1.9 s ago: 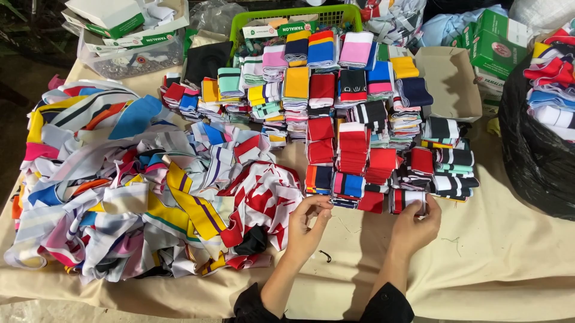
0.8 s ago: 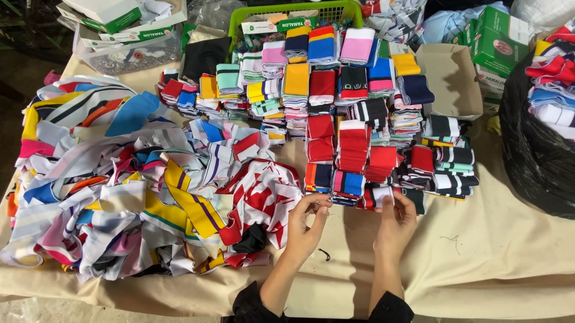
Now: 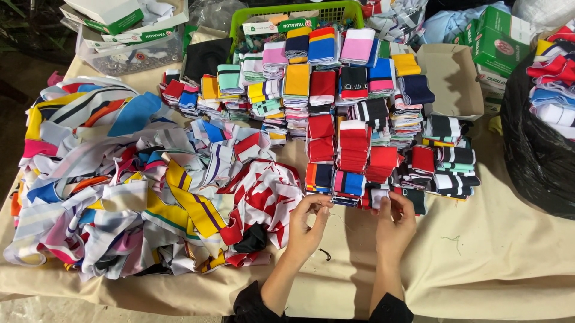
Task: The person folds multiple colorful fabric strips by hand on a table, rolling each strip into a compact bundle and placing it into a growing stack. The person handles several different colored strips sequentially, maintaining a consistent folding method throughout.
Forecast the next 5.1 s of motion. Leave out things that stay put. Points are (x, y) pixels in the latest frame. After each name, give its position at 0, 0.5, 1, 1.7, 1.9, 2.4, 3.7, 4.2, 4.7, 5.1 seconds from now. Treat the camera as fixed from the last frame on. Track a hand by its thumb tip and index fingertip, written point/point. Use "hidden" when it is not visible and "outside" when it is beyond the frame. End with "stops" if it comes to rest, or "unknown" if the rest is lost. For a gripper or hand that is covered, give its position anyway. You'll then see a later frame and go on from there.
white fabric strip with purple stripe: (218, 161) (218, 161) (218, 161) (218, 161) (218, 161) (220, 165) (298, 214) (310, 224) (336, 234) (324, 232)
left hand: (326, 206)/(329, 197) (327, 205)/(332, 197) (328, 206)/(333, 198) (283, 190)/(281, 178) (260, 187)/(237, 169) (234, 189)/(224, 181) (268, 201)/(252, 190) (265, 191)/(245, 190) (341, 262)/(352, 234) (321, 219)/(324, 214)
right hand: (386, 200)/(390, 193) (386, 201)/(395, 195) (365, 209)/(377, 197) (375, 207)/(369, 203) (370, 208)/(364, 204) (368, 208)/(361, 204) (355, 222)/(349, 218) (351, 223)/(351, 207) (351, 236)/(354, 209) (348, 261)/(351, 214)

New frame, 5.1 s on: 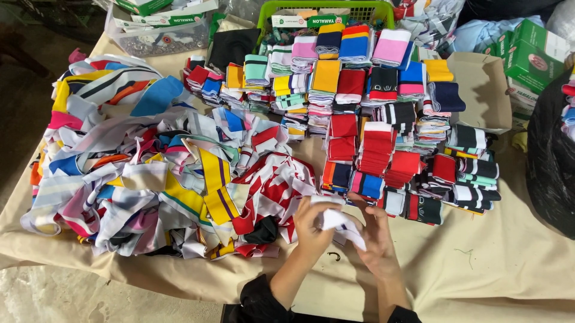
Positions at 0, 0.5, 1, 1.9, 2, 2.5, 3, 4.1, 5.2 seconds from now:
white fabric strip with purple stripe: (341, 224) (342, 225) (336, 205) (343, 191) (343, 185) (345, 182) (348, 181) (345, 181) (348, 186)
left hand: (336, 213)/(340, 208) (318, 204)/(334, 203) (330, 194)/(332, 173) (357, 176)/(349, 126) (355, 179)/(352, 133) (345, 161)/(346, 135) (355, 170)/(356, 140) (339, 163)/(343, 143) (353, 168)/(362, 148)
right hand: (361, 255)/(367, 210) (373, 220)/(361, 214) (352, 190)/(350, 184) (360, 185)/(362, 167) (359, 182)/(363, 169) (361, 179)/(366, 171) (356, 173)/(361, 165) (346, 187)/(343, 190) (363, 180)/(370, 180)

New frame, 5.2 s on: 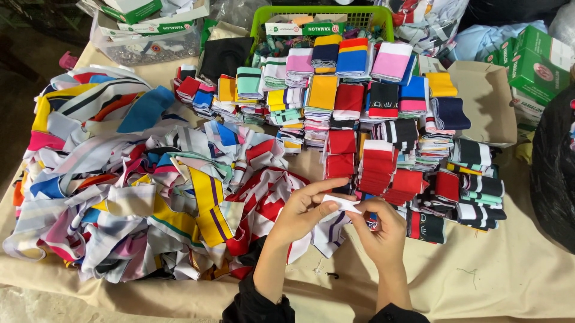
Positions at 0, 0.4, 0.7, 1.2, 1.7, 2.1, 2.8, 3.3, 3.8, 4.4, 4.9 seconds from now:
white fabric strip with purple stripe: (332, 222) (330, 222) (332, 220) (336, 219) (337, 227) (335, 221) (338, 223) (336, 220) (331, 216) (336, 212) (350, 217)
left hand: (338, 204)/(347, 180) (335, 201)/(346, 179) (336, 199)/(346, 177) (340, 209)/(346, 182) (333, 206)/(343, 195) (325, 190)/(351, 198) (341, 208)/(350, 204) (338, 202)/(338, 197) (332, 195)/(331, 185) (336, 196)/(337, 177) (339, 200)/(345, 191)
right hand: (350, 211)/(357, 211) (343, 213)/(350, 210) (339, 218)/(338, 199) (346, 218)/(344, 201) (358, 216)/(352, 217) (367, 207)/(349, 206) (355, 209)/(353, 205) (356, 210)/(353, 205) (347, 206)/(344, 192) (350, 205)/(346, 199) (375, 211)/(356, 209)

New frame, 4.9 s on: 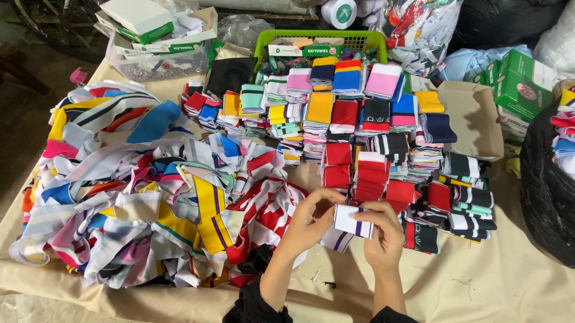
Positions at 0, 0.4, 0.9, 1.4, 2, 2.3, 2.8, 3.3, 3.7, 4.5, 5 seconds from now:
white fabric strip with purple stripe: (349, 224) (348, 223) (341, 214) (345, 216) (346, 224) (348, 221) (341, 212) (350, 221) (352, 226) (343, 212) (355, 221)
left hand: (338, 208)/(344, 200) (341, 208)/(350, 209) (332, 203)/(338, 202) (337, 207)/(344, 203) (342, 214)/(342, 197) (330, 201)/(348, 210) (333, 201)/(339, 197) (344, 220)/(351, 211) (348, 222)/(354, 213) (339, 208)/(345, 204) (330, 202)/(348, 197)
right hand: (373, 220)/(355, 216) (369, 214)/(352, 219) (362, 224)/(360, 195) (349, 220)/(357, 192) (363, 224)/(351, 213) (370, 218)/(352, 213) (349, 225)/(354, 204) (361, 219)/(362, 211) (368, 220)/(361, 222) (347, 219)/(347, 199) (364, 221)/(355, 218)

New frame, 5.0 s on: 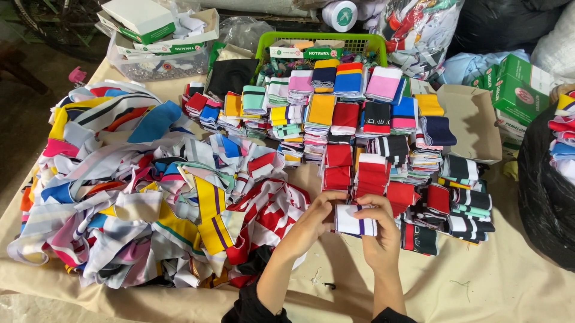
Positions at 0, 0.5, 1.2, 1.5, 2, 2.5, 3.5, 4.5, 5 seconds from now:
white fabric strip with purple stripe: (355, 221) (346, 205) (396, 211) (426, 222) (405, 228) (430, 236) (428, 236) (426, 241) (426, 241)
left hand: (331, 202)/(348, 197) (338, 203)/(343, 189) (333, 191)/(333, 178) (330, 192)/(332, 177) (332, 191)/(334, 179) (332, 193)/(334, 178) (326, 193)/(328, 176) (277, 187)/(262, 180) (249, 189)/(241, 183)
right hand: (364, 221)/(355, 217) (366, 217)/(367, 186) (398, 216)/(401, 209) (434, 227)/(432, 224) (401, 229)/(403, 229) (441, 239)/(442, 232) (440, 241)/(448, 235) (352, 244)/(339, 239) (348, 247)/(335, 241)

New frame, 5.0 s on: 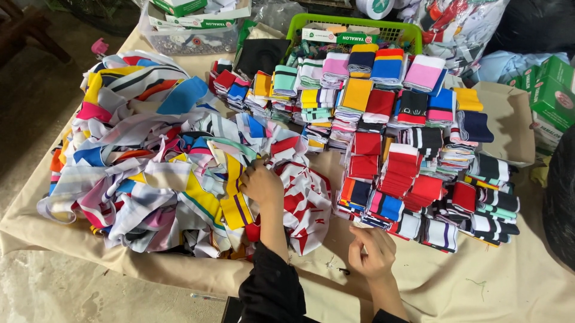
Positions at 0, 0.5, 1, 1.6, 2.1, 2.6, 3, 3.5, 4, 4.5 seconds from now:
white fabric strip with red and black stripe: hidden (332, 179) (359, 212) (350, 212) (351, 218) (360, 249) (375, 243) (369, 241) (358, 212) (365, 210)
left hand: (267, 170)/(259, 164) (335, 184)/(340, 176) (359, 219)/(355, 206) (353, 218)/(355, 206) (354, 223)/(357, 211) (352, 248)/(369, 220) (355, 230)/(371, 221) (364, 234)/(361, 229) (359, 206)/(362, 197) (366, 206)/(371, 201)
right hand: (366, 235)/(354, 228) (353, 219)/(357, 199) (378, 217)/(374, 215) (374, 240)/(378, 215) (348, 231)/(360, 221) (375, 238)/(372, 228) (368, 239)/(376, 231) (375, 245)/(371, 224) (369, 224)/(371, 213) (376, 221)/(375, 200)

